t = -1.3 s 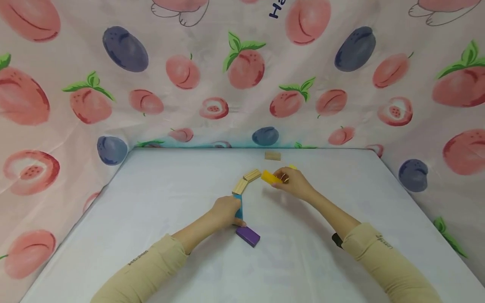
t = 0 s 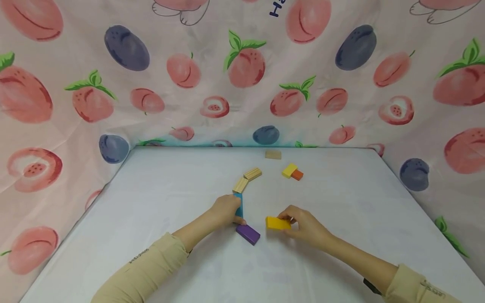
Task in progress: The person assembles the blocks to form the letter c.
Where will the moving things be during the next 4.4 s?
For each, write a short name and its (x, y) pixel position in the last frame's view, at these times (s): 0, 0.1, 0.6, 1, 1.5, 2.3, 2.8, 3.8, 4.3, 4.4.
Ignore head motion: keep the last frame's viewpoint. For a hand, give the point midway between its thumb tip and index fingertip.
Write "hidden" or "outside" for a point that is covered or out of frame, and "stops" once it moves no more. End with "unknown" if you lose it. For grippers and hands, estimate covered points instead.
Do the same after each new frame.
golden yellow rectangular block: (278, 223) (277, 227) (275, 237) (274, 241) stops
right hand: (282, 226) (281, 229) (277, 237) (275, 241) (274, 240) (274, 241) (274, 241) (276, 215) (277, 201) (277, 198)

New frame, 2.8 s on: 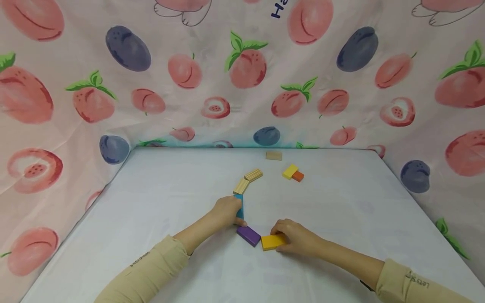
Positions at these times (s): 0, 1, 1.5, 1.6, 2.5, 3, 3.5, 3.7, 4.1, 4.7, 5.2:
right hand: (274, 242) (277, 216) (278, 203) (278, 199) (275, 173) (274, 165) (275, 156) stops

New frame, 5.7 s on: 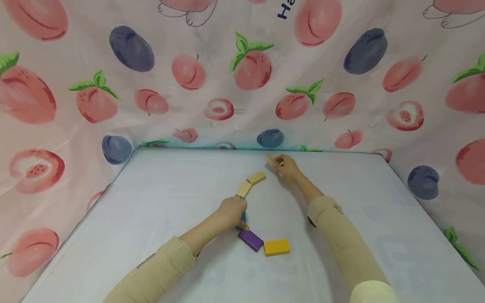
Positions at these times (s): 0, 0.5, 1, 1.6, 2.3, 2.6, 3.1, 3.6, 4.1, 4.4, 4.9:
plain wooden block: (272, 162) (276, 167) (280, 173) (278, 172) (273, 173) stops
right hand: (274, 161) (278, 166) (283, 171) (280, 171) (276, 170) (276, 170) (273, 172) (274, 172) (277, 171) (282, 168) (294, 168)

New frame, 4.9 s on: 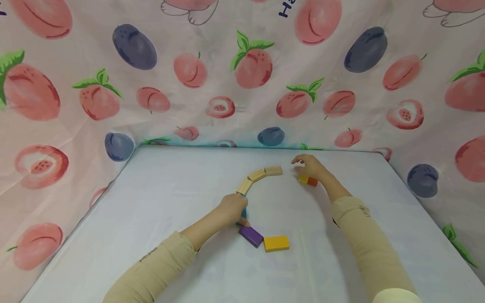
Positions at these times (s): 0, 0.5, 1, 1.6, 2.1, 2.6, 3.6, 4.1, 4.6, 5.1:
light yellow rectangular block: (303, 179) (303, 179) (303, 179) (305, 177) (304, 174) (303, 174) (310, 201) (307, 219) (305, 225) (302, 231)
right hand: (294, 166) (305, 168) (307, 169) (309, 171) (309, 171) (308, 170) (314, 188) (312, 206) (309, 214) (306, 221)

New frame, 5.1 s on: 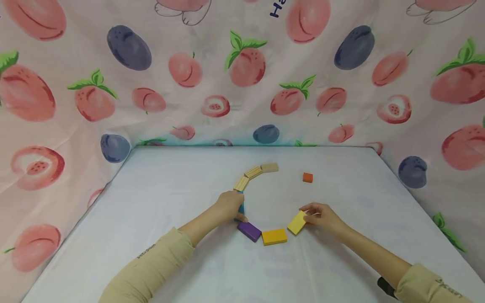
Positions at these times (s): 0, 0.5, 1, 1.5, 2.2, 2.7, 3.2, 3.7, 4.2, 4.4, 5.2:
right hand: (302, 215) (301, 221) (298, 223) (300, 226) (301, 226) (300, 226) (300, 219) (305, 203) (311, 184) (312, 178) (311, 175)

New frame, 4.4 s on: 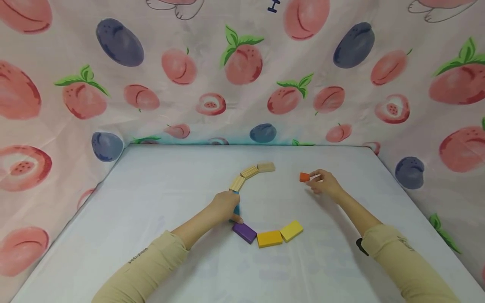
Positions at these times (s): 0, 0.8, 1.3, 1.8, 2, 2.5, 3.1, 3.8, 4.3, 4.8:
small orange cube: (305, 177) (305, 177) (305, 177) (305, 176) (304, 178) (306, 180) (309, 186) (308, 195) (305, 204) (302, 215)
right hand: (309, 179) (308, 176) (306, 177) (306, 177) (308, 179) (308, 179) (310, 185) (309, 192) (306, 199) (303, 210)

